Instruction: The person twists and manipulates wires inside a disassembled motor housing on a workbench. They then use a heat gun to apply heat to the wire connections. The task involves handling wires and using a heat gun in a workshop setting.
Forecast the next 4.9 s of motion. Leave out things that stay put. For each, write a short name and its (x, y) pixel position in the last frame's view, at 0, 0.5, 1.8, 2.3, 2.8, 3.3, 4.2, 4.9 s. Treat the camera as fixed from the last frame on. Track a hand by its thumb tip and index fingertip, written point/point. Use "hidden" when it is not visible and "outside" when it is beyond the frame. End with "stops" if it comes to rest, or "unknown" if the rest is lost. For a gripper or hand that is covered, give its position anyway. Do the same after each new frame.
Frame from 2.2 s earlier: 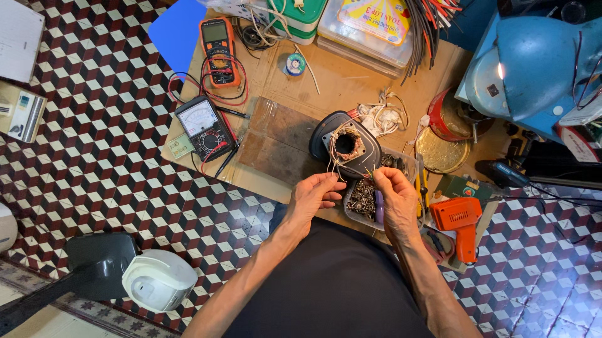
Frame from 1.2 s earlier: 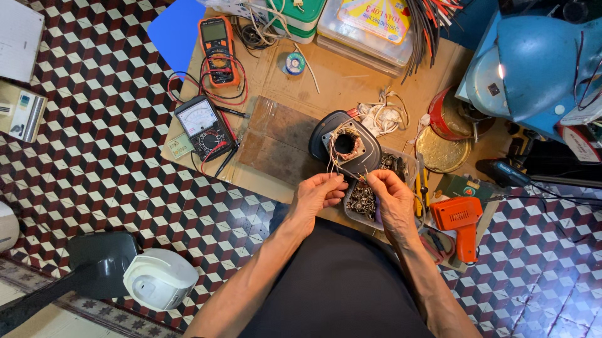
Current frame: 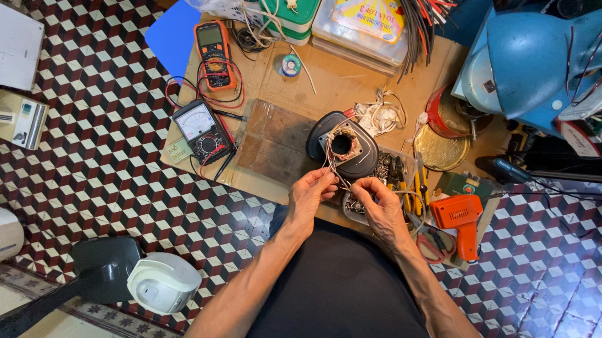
beige power cord: (402, 192) (402, 193) (371, 173) (404, 194) (399, 188) (392, 185) (381, 185) (378, 182)
thin motor lead wires: (331, 164) (331, 163) (336, 167) (336, 164) (333, 160) (330, 156) (322, 156) (319, 152)
left hand: (330, 174)/(333, 171) (327, 173)/(330, 169) (336, 177)/(332, 165) (329, 162)/(328, 159) (325, 158)/(323, 154) (323, 159)/(322, 153) (317, 151)/(321, 150) (307, 150)/(311, 144)
right hand: (355, 190)/(354, 190) (356, 189)/(354, 190) (375, 168)/(369, 169) (360, 176)/(355, 178) (350, 174)/(347, 177) (332, 166)/(332, 169) (329, 164)/(325, 165) (326, 163)/(330, 159)

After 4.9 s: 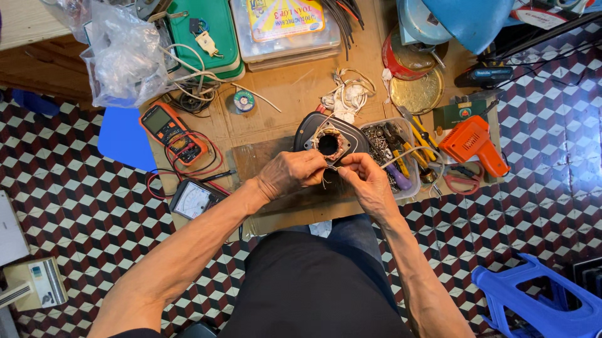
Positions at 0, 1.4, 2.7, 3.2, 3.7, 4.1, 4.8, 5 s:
thin motor lead wires: (329, 167) (338, 169) (342, 158) (342, 162) (341, 160) (342, 161) (339, 165) (339, 166)
left hand: (318, 173)/(319, 167) (333, 167)/(334, 160) (346, 165)/(344, 157) (343, 158)/(342, 158) (339, 163)/(335, 158) (341, 167)/(339, 165) stops
right hand: (341, 171)/(341, 164) (357, 178)/(360, 169) (356, 166)/(355, 163) (351, 174)/(350, 167) (353, 172)/(351, 168) (352, 171)/(350, 167) (346, 176)/(347, 167) (344, 177)/(345, 168)

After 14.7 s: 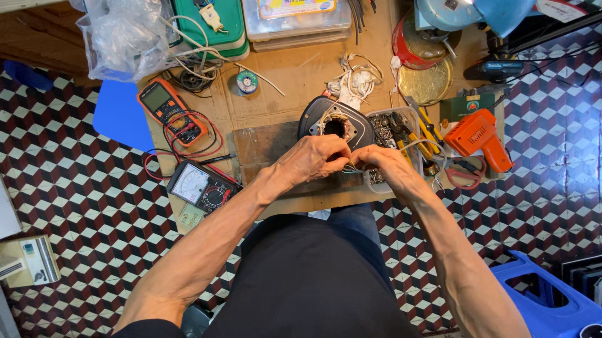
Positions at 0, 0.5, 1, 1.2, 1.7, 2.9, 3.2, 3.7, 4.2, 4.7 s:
right hand: (364, 154)/(353, 164) (358, 159)/(351, 164) (355, 160)/(352, 162) (354, 162)/(355, 158) (355, 165)/(358, 153) (363, 154)/(357, 155) (357, 159)/(356, 160) (351, 163)/(358, 160) (355, 161)/(354, 160) (348, 162)/(351, 159)

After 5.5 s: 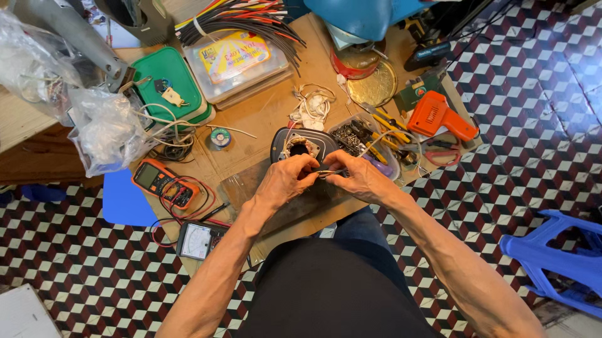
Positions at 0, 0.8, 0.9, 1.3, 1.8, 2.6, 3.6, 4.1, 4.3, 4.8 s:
orange soldering heat gun: (435, 116) (435, 116) (435, 116) (441, 101) (449, 99) outside outside outside outside (450, 74)
beige power cord: (370, 146) (375, 138) (379, 133) (384, 130) (391, 134) (391, 121) (393, 118) (393, 116) (397, 112) (395, 124)
thin motor lead wires: (318, 173) (322, 166) (325, 164) (336, 152) (347, 161) (349, 149) (349, 145) (350, 143) (355, 140) (356, 151)
left hand: (316, 177)/(315, 165) (318, 171)/(315, 167) (318, 169)/(317, 164) (333, 154)/(329, 150) (348, 169)/(345, 162) (351, 154)/(343, 152) (351, 151)/(346, 150) (353, 149)/(345, 148) (356, 145)/(349, 142) (361, 156)/(354, 152)
right hand: (329, 180)/(327, 163) (334, 159)/(329, 155) (343, 150)/(338, 148) (451, 114)/(458, 101) (481, 110)/(488, 81) outside outside outside outside (446, 102)/(434, 97)

